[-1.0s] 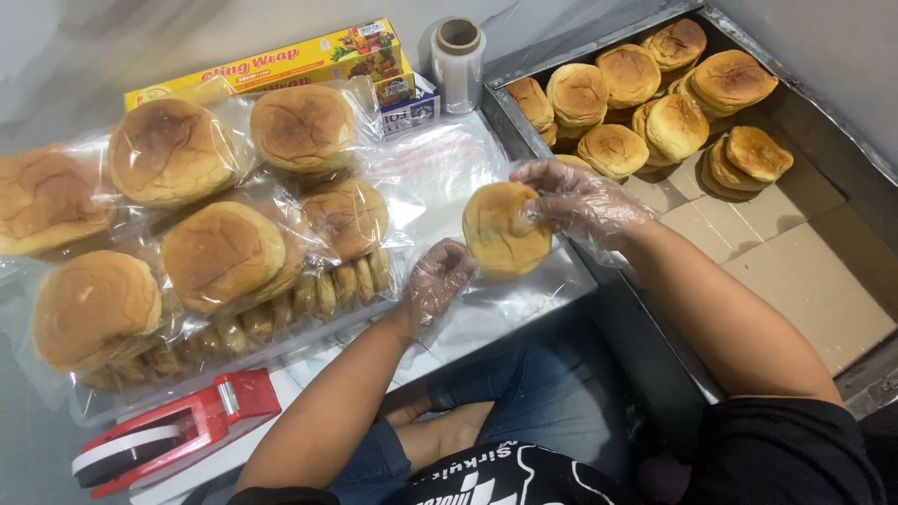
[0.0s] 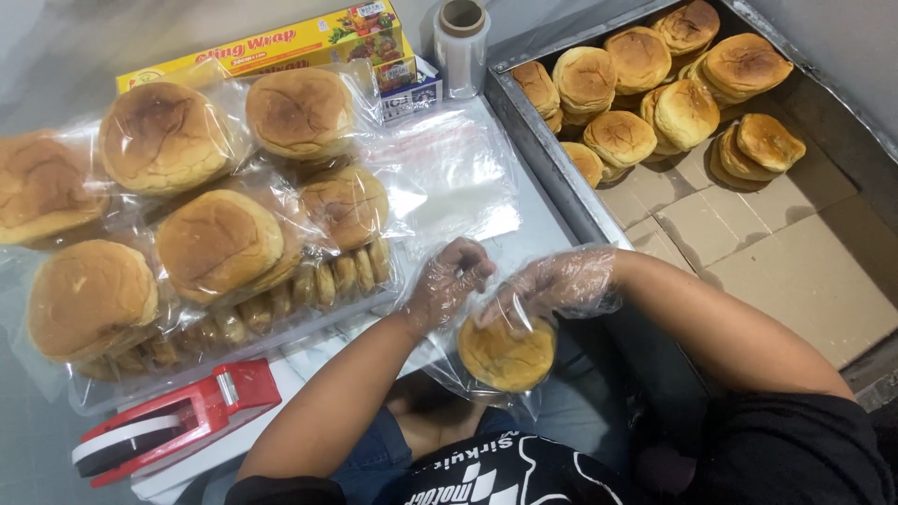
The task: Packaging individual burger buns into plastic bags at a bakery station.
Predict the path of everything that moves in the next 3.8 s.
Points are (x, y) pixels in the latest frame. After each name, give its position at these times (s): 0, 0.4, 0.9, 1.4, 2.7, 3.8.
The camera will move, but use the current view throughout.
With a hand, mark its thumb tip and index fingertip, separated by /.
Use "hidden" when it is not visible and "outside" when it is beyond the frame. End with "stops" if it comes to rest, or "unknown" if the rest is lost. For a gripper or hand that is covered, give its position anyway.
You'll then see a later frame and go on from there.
burger bun in clear plastic bag: (505, 348) (502, 330) (504, 222) (485, 239) (490, 231) (478, 257)
left hand: (493, 261)/(487, 266) (476, 244)/(469, 246) (462, 237)/(450, 207) (438, 217)/(449, 200) (472, 234)/(475, 219) (476, 269)/(489, 273)
right hand: (524, 310)/(506, 326) (502, 308)/(487, 302) (517, 197)/(513, 183) (519, 188)/(502, 191) (522, 212)/(510, 187) (516, 208)/(530, 160)

